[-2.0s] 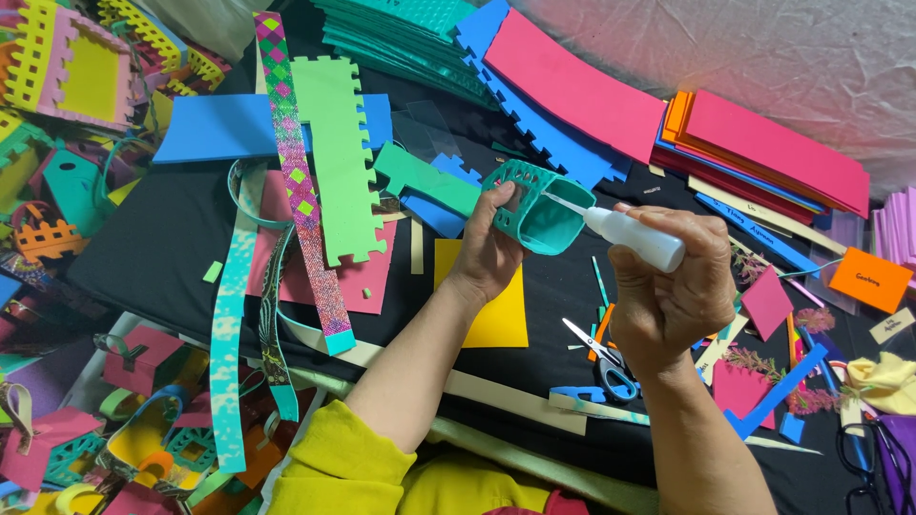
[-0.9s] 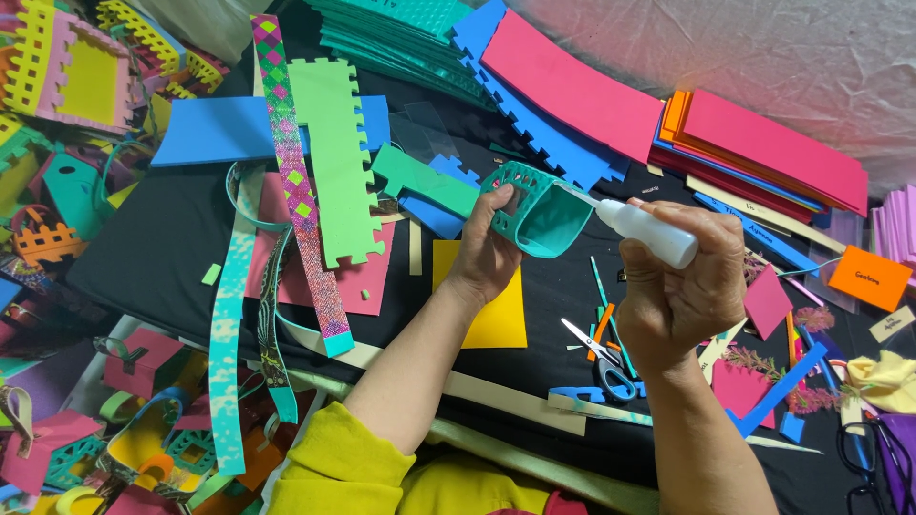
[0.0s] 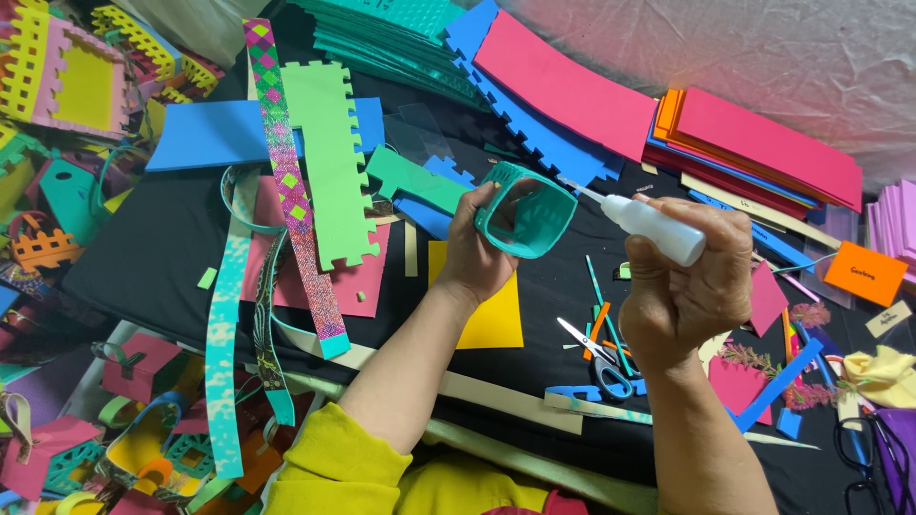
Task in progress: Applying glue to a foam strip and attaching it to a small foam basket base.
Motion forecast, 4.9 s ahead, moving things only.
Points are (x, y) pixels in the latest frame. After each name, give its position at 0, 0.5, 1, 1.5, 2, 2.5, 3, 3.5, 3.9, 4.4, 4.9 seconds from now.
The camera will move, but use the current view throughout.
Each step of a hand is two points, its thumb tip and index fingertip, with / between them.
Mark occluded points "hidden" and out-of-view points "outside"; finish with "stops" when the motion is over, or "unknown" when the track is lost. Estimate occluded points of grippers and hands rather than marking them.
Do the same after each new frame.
teal foam basket body: (527, 212) (533, 214) (531, 213) (531, 213) (527, 211) (524, 211) (519, 209) (520, 208) (522, 210) (507, 201) (510, 204)
left hand: (484, 185)/(521, 175) (488, 189)/(518, 179) (486, 188)/(515, 178) (486, 188)/(513, 177) (486, 190)/(510, 177) (481, 186)/(516, 176) (475, 184)/(515, 175) (476, 183)/(515, 175) (481, 189)/(506, 174) (461, 178)/(506, 168) (466, 179)/(509, 169)

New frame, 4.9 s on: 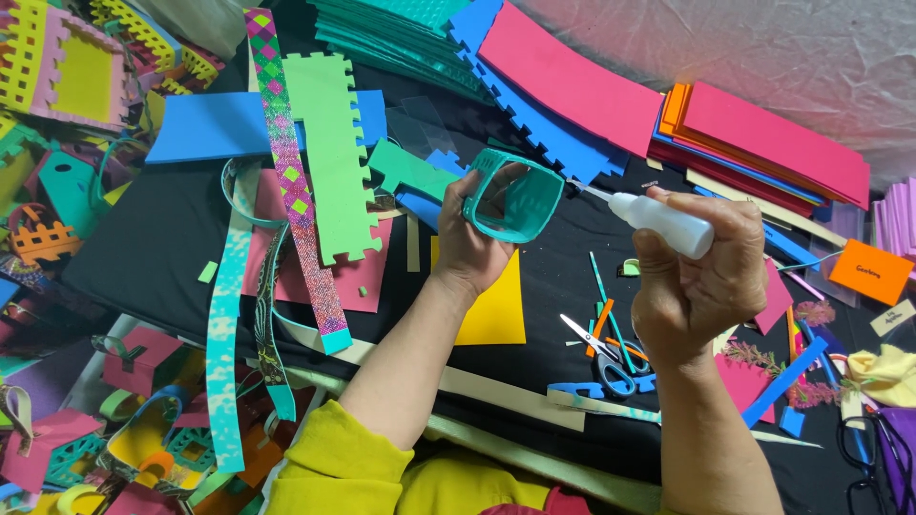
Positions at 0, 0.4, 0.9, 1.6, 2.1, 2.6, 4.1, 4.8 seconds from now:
teal foam basket body: (514, 197) (514, 197) (512, 191) (508, 176) (513, 182) (553, 223) (600, 210) (591, 213)
white glue bottle: (661, 225) (654, 226) (657, 192) (599, 213) stops
left hand: (469, 172)/(512, 162) (469, 173)/(511, 163) (466, 172)/(494, 159) (521, 184)/(459, 126) (508, 211)/(457, 120) (564, 256)/(539, 138) (533, 274)/(517, 213) (458, 306)/(423, 255)
right hand: (638, 216)/(672, 205) (633, 220)/(670, 207) (652, 185)/(706, 177) (592, 216)/(641, 189) (634, 230)/(688, 187) (572, 278)/(617, 145) (576, 231)/(660, 152) (619, 225)/(655, 161)

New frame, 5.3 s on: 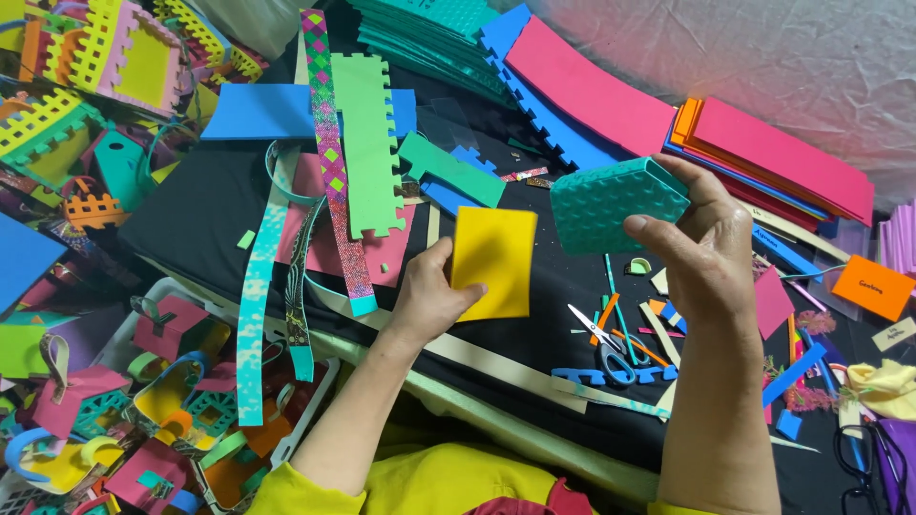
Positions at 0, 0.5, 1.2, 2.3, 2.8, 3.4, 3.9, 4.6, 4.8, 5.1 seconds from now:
teal foam basket body: (615, 206) (600, 212) (559, 202) (641, 203) (674, 188) (609, 205) (586, 202) (584, 201) (583, 198) (588, 194)
yellow foam sheet: (492, 263) (476, 201) (487, 198) (502, 229) (510, 228) (491, 206) (494, 213) (509, 214) (517, 209) (521, 210)
left hand: (489, 286)/(466, 234) (493, 244)/(475, 184) (529, 243)/(508, 160) (479, 229)/(530, 196) (471, 184)/(521, 160) (486, 173)/(521, 164) (498, 180)/(529, 158) (507, 184)/(533, 161) (507, 180)/(536, 159) (509, 179)/(538, 169)
right hand: (631, 220)/(651, 158) (618, 247)/(648, 163) (563, 236)/(614, 164) (659, 230)/(689, 168) (734, 197)/(696, 150) (627, 202)/(644, 165) (602, 207)/(629, 163) (599, 201)/(627, 163) (598, 199)/(627, 163) (601, 193)/(631, 159)

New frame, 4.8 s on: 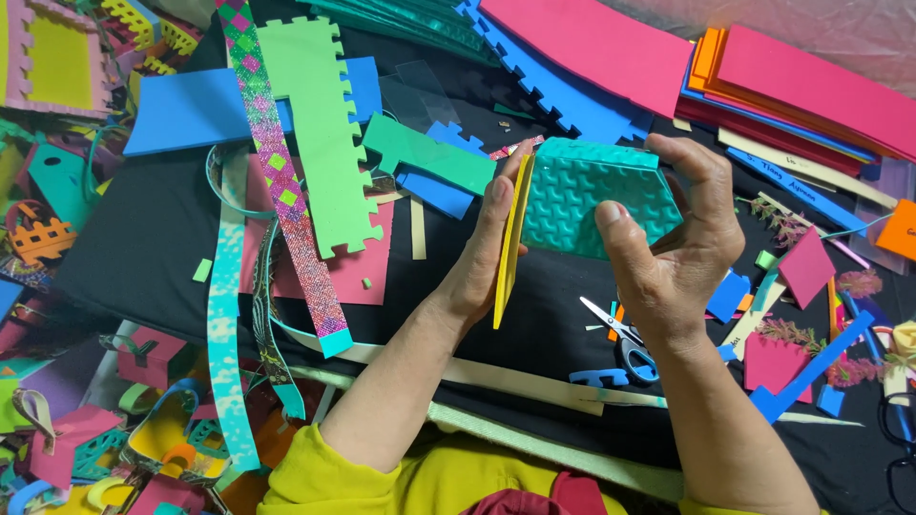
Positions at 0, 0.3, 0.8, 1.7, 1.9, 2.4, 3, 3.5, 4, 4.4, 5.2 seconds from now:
left hand: (496, 185)/(529, 139) (498, 178)/(532, 147) (504, 171)/(544, 167) (507, 174)/(548, 172) (507, 175)/(547, 172) (508, 175)/(548, 173) (510, 175)/(550, 170) (511, 176)/(551, 166) (519, 178)/(538, 141) (522, 181)/(532, 134) (514, 182)/(528, 131)
right hand: (616, 199)/(650, 145) (618, 189)/(654, 139) (619, 177)/(652, 130) (613, 180)/(648, 133) (613, 179)/(648, 135) (610, 180)/(646, 135) (605, 181)/(636, 137) (603, 182)/(631, 142) (598, 188)/(629, 140) (596, 194)/(627, 144) (608, 199)/(618, 141)

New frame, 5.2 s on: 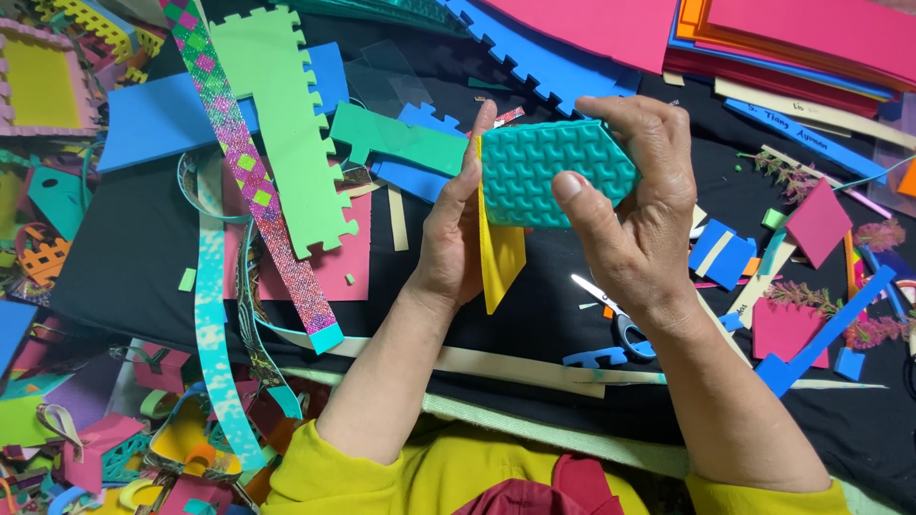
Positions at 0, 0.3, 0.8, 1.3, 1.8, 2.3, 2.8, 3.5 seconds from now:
teal foam basket body: (555, 175) (552, 176) (538, 179) (539, 182) (550, 185) (542, 185) (518, 219) (539, 234)
yellow foam sheet: (498, 235) (494, 235) (488, 234) (489, 236) (495, 243) (492, 245) (501, 244) (503, 256)
left hand: (474, 163)/(494, 104) (463, 158)/(501, 108) (458, 152)/(502, 113) (459, 156)/(499, 112) (462, 166)/(488, 108) (451, 164)/(487, 107) (439, 164)/(516, 113) (462, 170)/(546, 133)
right hand: (568, 174)/(579, 107) (541, 204)/(580, 98) (513, 237)/(540, 142) (514, 239)/(536, 163) (515, 243)/(538, 173) (534, 250)/(575, 125) (521, 289)/(575, 119) (523, 284)/(554, 139)

